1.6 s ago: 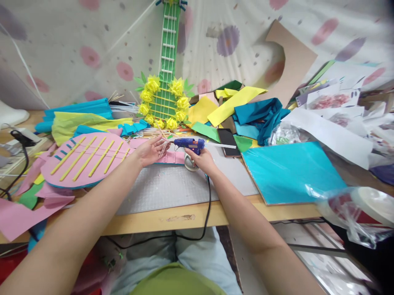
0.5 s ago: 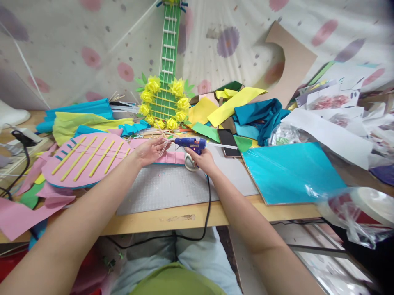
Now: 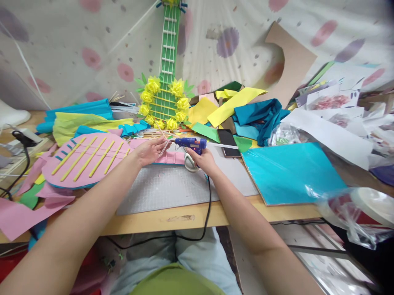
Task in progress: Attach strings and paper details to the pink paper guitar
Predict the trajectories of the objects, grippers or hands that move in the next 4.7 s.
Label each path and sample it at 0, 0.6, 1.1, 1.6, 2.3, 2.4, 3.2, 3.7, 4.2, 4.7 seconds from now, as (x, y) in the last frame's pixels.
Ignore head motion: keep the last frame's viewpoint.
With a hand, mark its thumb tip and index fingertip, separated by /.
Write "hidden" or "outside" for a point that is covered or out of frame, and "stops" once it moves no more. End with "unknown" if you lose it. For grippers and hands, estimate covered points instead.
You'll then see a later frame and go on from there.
blue hot glue gun: (191, 143) (191, 143) (205, 138) (210, 141) (209, 143) stops
left hand: (164, 139)/(166, 140) (165, 139)/(166, 140) (173, 144)/(169, 140) (180, 162)/(183, 149) stops
right hand: (186, 148)/(192, 157) (186, 149)/(191, 157) (198, 143)/(202, 152) (205, 144)/(207, 148) (203, 146)/(207, 147) (203, 147)/(207, 147) (181, 165)/(183, 150) (181, 165)/(184, 153) (185, 166)/(184, 153) (185, 157)/(184, 154)

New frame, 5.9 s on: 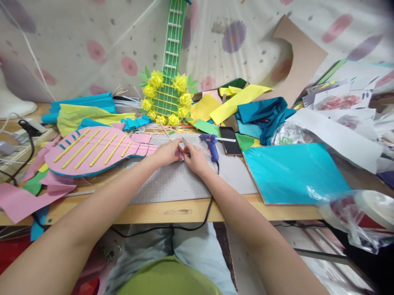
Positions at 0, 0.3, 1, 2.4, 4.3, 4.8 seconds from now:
left hand: (181, 159)/(184, 144) (181, 158)/(185, 144) (181, 159)/(183, 139) (79, 131)/(73, 132) unknown

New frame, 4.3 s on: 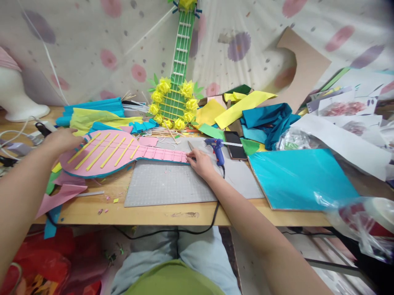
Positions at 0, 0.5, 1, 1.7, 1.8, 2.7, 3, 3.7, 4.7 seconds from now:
right hand: (188, 158)/(188, 157) (188, 158)/(188, 157) (188, 159)/(187, 157) (187, 159)/(187, 154) (188, 159)/(187, 151) (185, 160)/(187, 153) (186, 160)/(187, 153) (186, 160)/(187, 151) (197, 154)/(196, 146)

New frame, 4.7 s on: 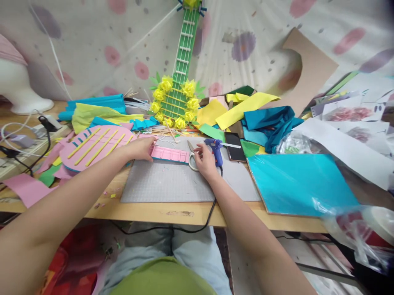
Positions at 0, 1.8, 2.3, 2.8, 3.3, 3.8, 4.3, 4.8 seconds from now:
pink paper guitar: (110, 147) (151, 150) (147, 150) (142, 140) (119, 139) (119, 146) (119, 143) (121, 143)
long white string: hidden hidden hidden (175, 136) (174, 141) (183, 141) (176, 137) (182, 128)
left hand: (152, 161)/(157, 142) (141, 88)/(122, 101) (140, 110)/(127, 115) (164, 119)/(152, 110) (153, 128)/(149, 116) (152, 136)/(148, 125) stops
right hand: (196, 153)/(195, 145) (179, 135)/(174, 135) (176, 139)/(172, 141) (158, 150)/(160, 148) (172, 146)/(175, 146) (188, 143)/(187, 140) (177, 144)/(175, 140) (190, 120)/(190, 121)

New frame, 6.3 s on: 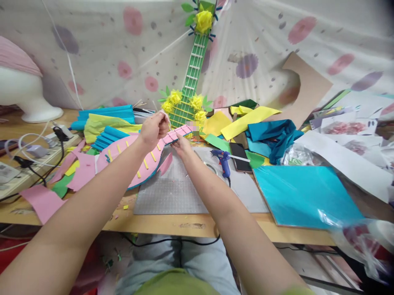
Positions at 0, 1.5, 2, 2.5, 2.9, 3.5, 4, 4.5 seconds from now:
pink paper guitar: (143, 156) (144, 168) stops
long white string: (172, 135) (178, 163) (193, 152) (203, 146) (189, 144) (208, 156) (212, 147) (201, 156)
small pink paper scrap: (166, 165) (210, 194) (194, 178) hidden hidden hidden hidden hidden
thin wooden stick: hidden hidden (209, 198) (209, 198) (209, 198) (209, 198) (212, 201) (193, 127)
right hand: (175, 134)/(175, 135) (196, 171)/(199, 176) (202, 148)/(198, 152) (213, 121)/(207, 127) (204, 137)/(204, 142) (217, 133)/(214, 144) (230, 115)/(222, 123) (210, 142)/(212, 147)

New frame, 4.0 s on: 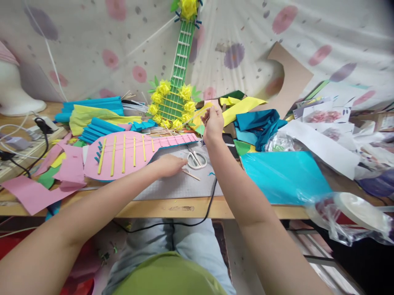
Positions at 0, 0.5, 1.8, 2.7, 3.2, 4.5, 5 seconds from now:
long white string: (199, 135) (189, 144) (179, 123) (164, 123) (146, 145) (146, 151) (155, 157)
thin wooden stick: (190, 175) (173, 108) hidden hidden hidden hidden hidden
left hand: (181, 170)/(182, 168) (161, 127)/(159, 126) (167, 103)/(167, 112) (156, 95)/(157, 96) (88, 134)/(88, 131) (92, 126)/(88, 127) (82, 132)/(82, 132)
right hand: (215, 103)/(209, 111) (197, 130)/(199, 135) unknown

